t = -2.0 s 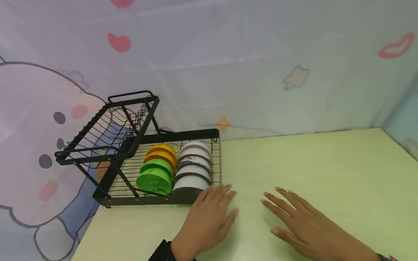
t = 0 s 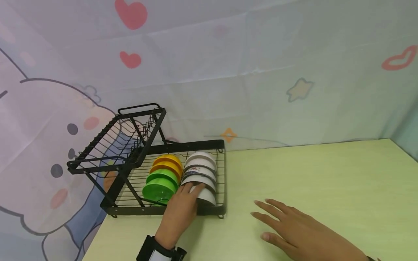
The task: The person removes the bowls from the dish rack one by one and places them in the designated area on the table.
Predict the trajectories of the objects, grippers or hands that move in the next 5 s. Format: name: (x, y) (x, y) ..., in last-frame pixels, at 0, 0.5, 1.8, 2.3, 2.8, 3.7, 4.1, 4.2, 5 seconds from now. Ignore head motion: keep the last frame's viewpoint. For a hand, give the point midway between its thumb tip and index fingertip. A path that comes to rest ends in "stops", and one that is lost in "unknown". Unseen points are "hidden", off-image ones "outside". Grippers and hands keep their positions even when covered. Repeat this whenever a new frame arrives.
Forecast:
white bowl with dark rim: (201, 198) (202, 198) (203, 196) (207, 195) (209, 195) (231, 209) (242, 219) (245, 222) (255, 233)
left hand: (207, 188) (206, 187) (204, 182) (202, 180) (203, 181) (221, 194) (230, 203) (233, 206) (238, 210)
right hand: (259, 217) (257, 225) (270, 239) (269, 236) (269, 234) (262, 221) (260, 217) (260, 217) (272, 221)

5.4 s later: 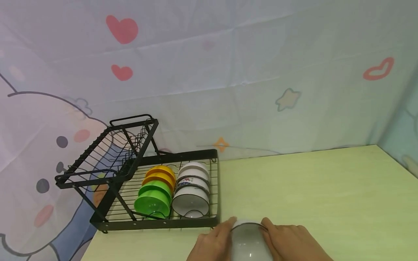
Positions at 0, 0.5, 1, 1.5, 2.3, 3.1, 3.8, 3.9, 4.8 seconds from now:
white bowl with dark rim: (250, 244) (254, 242) (259, 242) (259, 244) stops
left hand: (237, 220) (241, 216) (241, 216) (239, 215) (237, 213) (225, 205) (211, 194) (208, 192) (200, 190)
right hand: (264, 226) (268, 223) (271, 222) (272, 225) (273, 230) (272, 230) (269, 229) (269, 229) (272, 219)

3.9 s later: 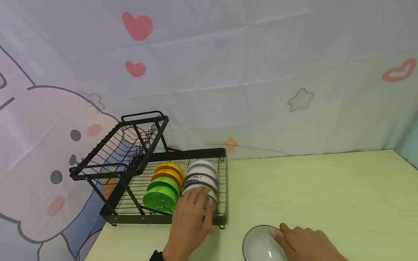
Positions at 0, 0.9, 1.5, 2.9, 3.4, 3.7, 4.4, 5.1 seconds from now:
left hand: (217, 191) (208, 188) (207, 187) stops
right hand: (278, 231) (281, 221) (281, 218) (282, 218) stops

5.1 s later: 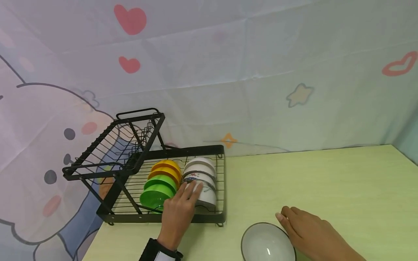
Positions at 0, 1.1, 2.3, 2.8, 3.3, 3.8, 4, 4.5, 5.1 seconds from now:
white bowl with dark rim and sprig design: (201, 196) (207, 195) (229, 206) (242, 217) (247, 221) (253, 230) (256, 231) (262, 231) (267, 233)
left hand: (202, 186) (203, 185) (216, 193) (227, 202) (231, 206) (238, 208) (239, 208) (245, 209) (241, 205)
right hand: (283, 215) (284, 215) (270, 211) (265, 217) (267, 219) (275, 215) (277, 215) (278, 213) (286, 219)

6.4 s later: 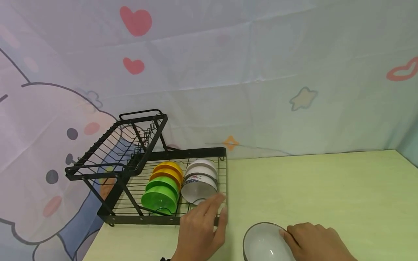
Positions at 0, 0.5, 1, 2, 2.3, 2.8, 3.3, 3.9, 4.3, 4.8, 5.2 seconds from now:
left hand: (230, 197) (226, 195) (213, 185) (203, 180) (203, 179) (203, 177) (203, 177) stops
right hand: (288, 233) (284, 231) (284, 226) (297, 212) (302, 213) (308, 212) (310, 212) (311, 211) (310, 210) (310, 208) (313, 208)

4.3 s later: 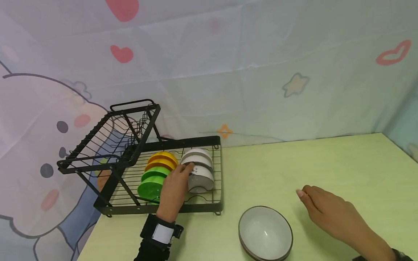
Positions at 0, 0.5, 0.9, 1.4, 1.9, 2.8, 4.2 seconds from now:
white bowl with colorful pattern: (199, 179) (199, 179) (198, 179) (199, 176) (207, 176) (224, 178) (247, 187)
left hand: (197, 169) (197, 169) (196, 169) (198, 169) (202, 169) (213, 170) (233, 177)
right hand: (301, 194) (301, 192) (304, 192) (302, 193) (301, 193) (285, 190) (263, 176)

